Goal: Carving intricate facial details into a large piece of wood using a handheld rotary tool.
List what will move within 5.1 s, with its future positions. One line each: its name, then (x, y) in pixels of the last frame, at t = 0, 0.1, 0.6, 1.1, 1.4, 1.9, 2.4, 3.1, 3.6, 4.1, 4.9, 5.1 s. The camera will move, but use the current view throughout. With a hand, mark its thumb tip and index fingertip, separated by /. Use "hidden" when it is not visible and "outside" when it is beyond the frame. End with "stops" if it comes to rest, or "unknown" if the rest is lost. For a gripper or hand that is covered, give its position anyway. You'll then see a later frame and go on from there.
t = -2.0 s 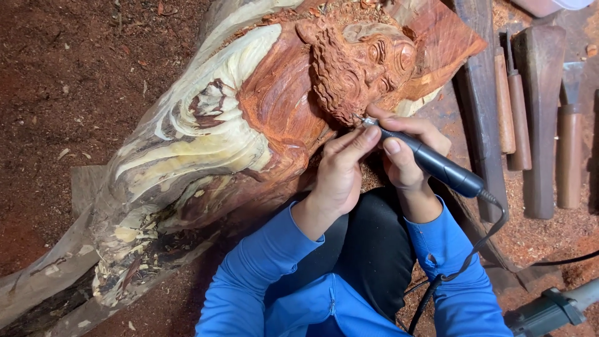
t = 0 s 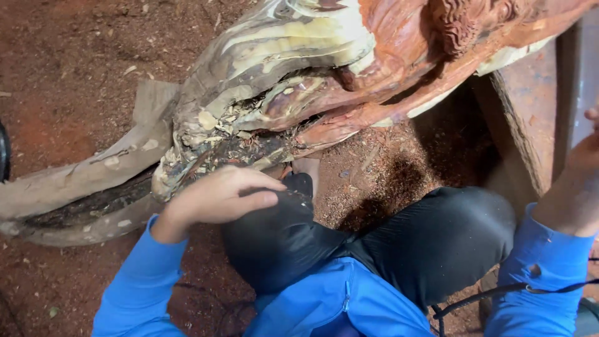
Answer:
black corded handheld rotary carving tool: hidden hidden outside outside (525, 142) (482, 113) (471, 123) (472, 118) stops
left hand: (278, 197)/(290, 188) (287, 179)/(294, 169) outside (470, 247)/(476, 266) (476, 110)/(494, 109) (453, 63)/(453, 81) (445, 87)/(456, 106) (449, 81)/(453, 103) (451, 70)/(461, 88) (448, 72)/(455, 97) (450, 80)/(457, 100) (449, 75)/(455, 96)

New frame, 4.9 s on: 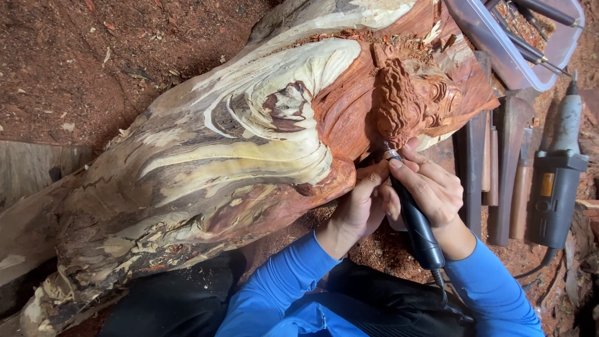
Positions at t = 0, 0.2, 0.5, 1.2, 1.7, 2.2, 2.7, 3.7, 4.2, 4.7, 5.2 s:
black corded handheld rotary carving tool: (416, 215) (416, 215) (416, 216) (407, 215) (418, 219) (418, 207) (426, 212) (420, 219) (405, 204) (395, 189) (400, 185)
left hand: (385, 164)/(393, 182) (386, 163)/(393, 182) (387, 163)/(394, 182) (385, 166)/(388, 184) (399, 161)/(406, 182) (396, 157)/(405, 175) (402, 164)/(414, 177) (408, 169)/(433, 184) (387, 169)/(412, 166) (384, 156)/(405, 149) (391, 152)/(411, 155)
right hand: (386, 191)/(387, 168) (387, 189)/(389, 166) (387, 188)/(390, 165) (380, 193)/(386, 168) (388, 200)/(397, 173) (388, 193)/(393, 164) (397, 196)/(405, 168) (398, 207)/(402, 183) (404, 216)/(406, 174) (391, 204)/(398, 159) (396, 203)/(406, 159)

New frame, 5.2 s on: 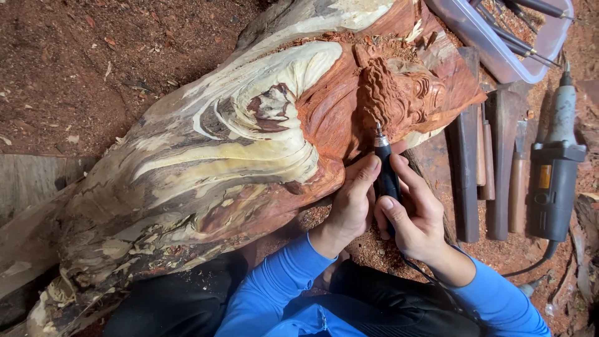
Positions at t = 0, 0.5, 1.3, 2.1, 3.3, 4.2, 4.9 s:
black corded handheld rotary carving tool: (388, 183) (384, 185) (389, 187) (390, 186) (399, 186) (408, 185) (414, 178)
left hand: (377, 150)/(397, 153) (374, 150)/(395, 151) (378, 158)/(398, 148) (379, 159)/(396, 146) (388, 158)/(404, 139) (395, 155)/(411, 143) (400, 155)/(414, 141)
right hand: (386, 200)/(393, 157) (383, 200)/(389, 158) (384, 197)/(391, 155) (385, 196)/(393, 157) (399, 207)/(403, 158) (404, 201)/(405, 160) (408, 191)/(407, 154)

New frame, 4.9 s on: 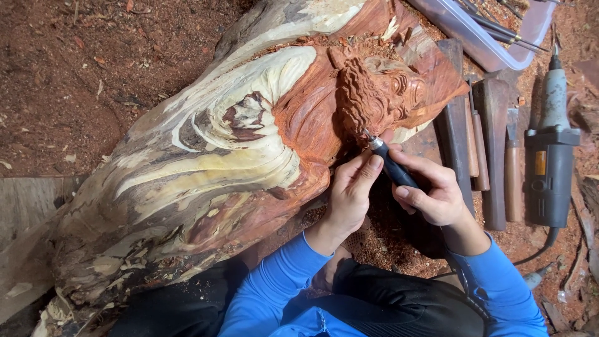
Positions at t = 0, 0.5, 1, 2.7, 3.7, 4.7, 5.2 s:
black corded handheld rotary carving tool: (400, 176) (409, 175) (454, 174) (512, 90) (520, 188) (483, 167) (462, 163)
left hand: (382, 154)/(396, 139) (403, 165)/(416, 156) (424, 175)/(433, 169) (426, 291)/(446, 287) outside outside outside
right hand: (397, 189)/(392, 152) (406, 188)/(419, 151) (447, 197)/(473, 154) (500, 95)/(495, 81) (510, 173)/(500, 159) (468, 166)/(459, 166) (446, 165)/(444, 162)

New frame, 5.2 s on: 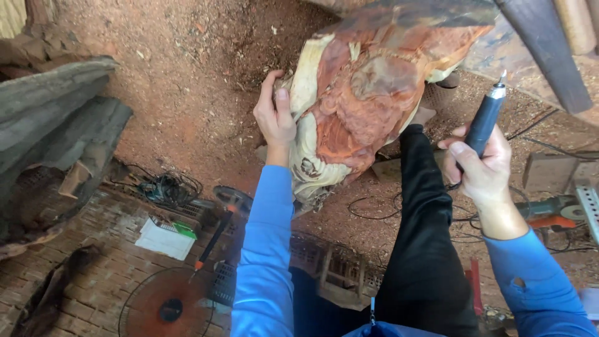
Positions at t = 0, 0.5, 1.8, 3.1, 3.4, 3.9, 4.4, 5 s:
black corded handheld rotary carving tool: (482, 127) (514, 112) (339, 231) (204, 189) (197, 189) (224, 164) (224, 157) (300, 184)
left hand: (280, 91)/(280, 72) (280, 93)/(280, 75) (301, 99)/(279, 70) (197, 170)/(218, 179) (188, 165)/(208, 177) (215, 134)/(236, 147) (203, 131)/(225, 135) (291, 165)/(305, 173)
right hand: (455, 143)/(459, 133) (474, 125)/(481, 118) (316, 223)/(321, 223) (231, 233)/(243, 226) (303, 208)/(330, 211) (320, 188)/(348, 180) (325, 184)/(351, 183) (344, 171)/(360, 167)

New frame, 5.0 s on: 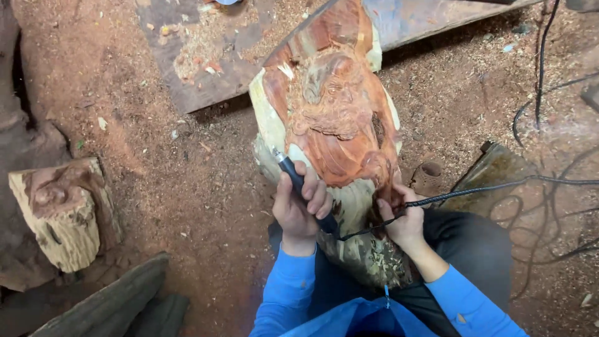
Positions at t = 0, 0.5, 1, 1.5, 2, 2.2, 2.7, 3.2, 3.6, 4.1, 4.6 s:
black corded handheld rotary carving tool: (305, 192) (312, 208) (304, 209) (281, 179) (332, 194) (364, 206) (386, 205) (365, 188) (360, 184) (364, 185) (391, 189)
left hand: (284, 174)/(301, 171) (291, 193)/(308, 184) (281, 190)/(296, 183) (256, 159)/(269, 151) (313, 172)/(329, 169) (343, 180)/(359, 175) (365, 169)/(381, 164) (339, 152)/(357, 144) (339, 147)/(354, 141) (344, 147)/(361, 142) (365, 151)/(378, 148)
right hand: (377, 200)/(391, 185) (376, 196)/(386, 182) (377, 191)/(385, 178) (382, 243)/(382, 236) outside (357, 331)/(358, 335) (358, 212)/(374, 176) (343, 186)/(345, 164) (337, 181)/(339, 159) (338, 183)/(342, 160) (364, 180)/(373, 154)

